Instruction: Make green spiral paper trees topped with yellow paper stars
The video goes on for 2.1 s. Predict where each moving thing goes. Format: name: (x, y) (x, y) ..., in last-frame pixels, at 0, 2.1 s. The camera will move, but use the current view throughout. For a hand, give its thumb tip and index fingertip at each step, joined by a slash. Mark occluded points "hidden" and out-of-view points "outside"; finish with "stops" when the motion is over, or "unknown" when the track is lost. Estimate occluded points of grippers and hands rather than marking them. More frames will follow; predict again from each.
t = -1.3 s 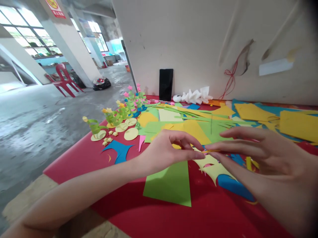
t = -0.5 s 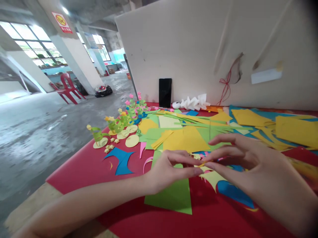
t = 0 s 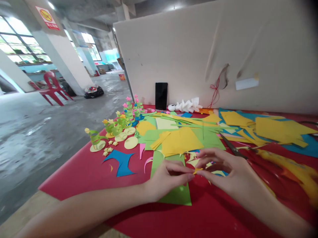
thin yellow paper strip rolled on a wire: (197, 171) (201, 185)
left hand: (198, 176)/(200, 178) (197, 189)/(199, 189)
right hand: (199, 168)/(198, 160) (289, 161)/(301, 178)

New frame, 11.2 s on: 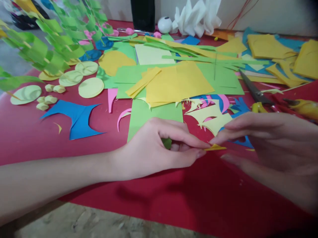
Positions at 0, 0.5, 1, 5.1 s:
thin yellow paper strip rolled on a wire: (213, 148) (213, 150) (214, 151) (215, 156)
left hand: (200, 152)/(208, 151) (198, 154)/(208, 154) (198, 155)/(213, 157) (202, 159)/(215, 164)

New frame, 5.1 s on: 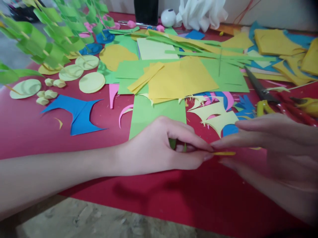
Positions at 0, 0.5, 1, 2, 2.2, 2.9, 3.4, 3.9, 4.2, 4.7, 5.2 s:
thin yellow paper strip rolled on a wire: (220, 153) (218, 150) (216, 152) (213, 152) (211, 152) (217, 151) (210, 153) (212, 146) (211, 147) (207, 152) (205, 161)
left hand: (206, 156)/(219, 162) (205, 154)/(218, 158) (208, 157)/(216, 155) (204, 154)/(207, 158) (204, 155)/(207, 159) (205, 153)/(206, 161) (204, 154)/(205, 161) (206, 149)/(206, 157) (203, 149)/(204, 158) (202, 153)/(202, 162) (203, 166)/(205, 166)

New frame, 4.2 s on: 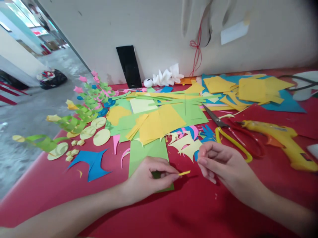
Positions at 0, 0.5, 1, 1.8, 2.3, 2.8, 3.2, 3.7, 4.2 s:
thin yellow paper strip rolled on a wire: (183, 173) (182, 177) (182, 185) (178, 172) (179, 170) stops
left hand: (177, 176)/(181, 183) (177, 179)/(181, 186) (179, 189)/(184, 189) (177, 173)/(176, 180) (176, 171)/(178, 180) stops
right hand: (196, 156)/(200, 159) (202, 146)/(200, 156) (197, 145)/(210, 148) (237, 104)/(231, 122) (192, 111)/(207, 122) (193, 115)/(192, 114) (194, 111)/(195, 112) (202, 115)/(193, 101) (206, 109)/(209, 96)

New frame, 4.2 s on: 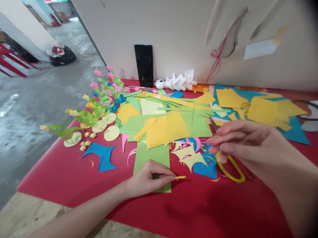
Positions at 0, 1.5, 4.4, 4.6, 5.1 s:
thin yellow paper strip rolled on a wire: (179, 177) (223, 169) (182, 169) (185, 172) (185, 177)
left hand: (175, 179)/(178, 186) (212, 164)/(231, 191) (197, 156)/(188, 179) (202, 158)/(192, 183) (206, 162)/(193, 184)
right hand: (216, 144)/(221, 134) (226, 166)/(232, 170) unknown

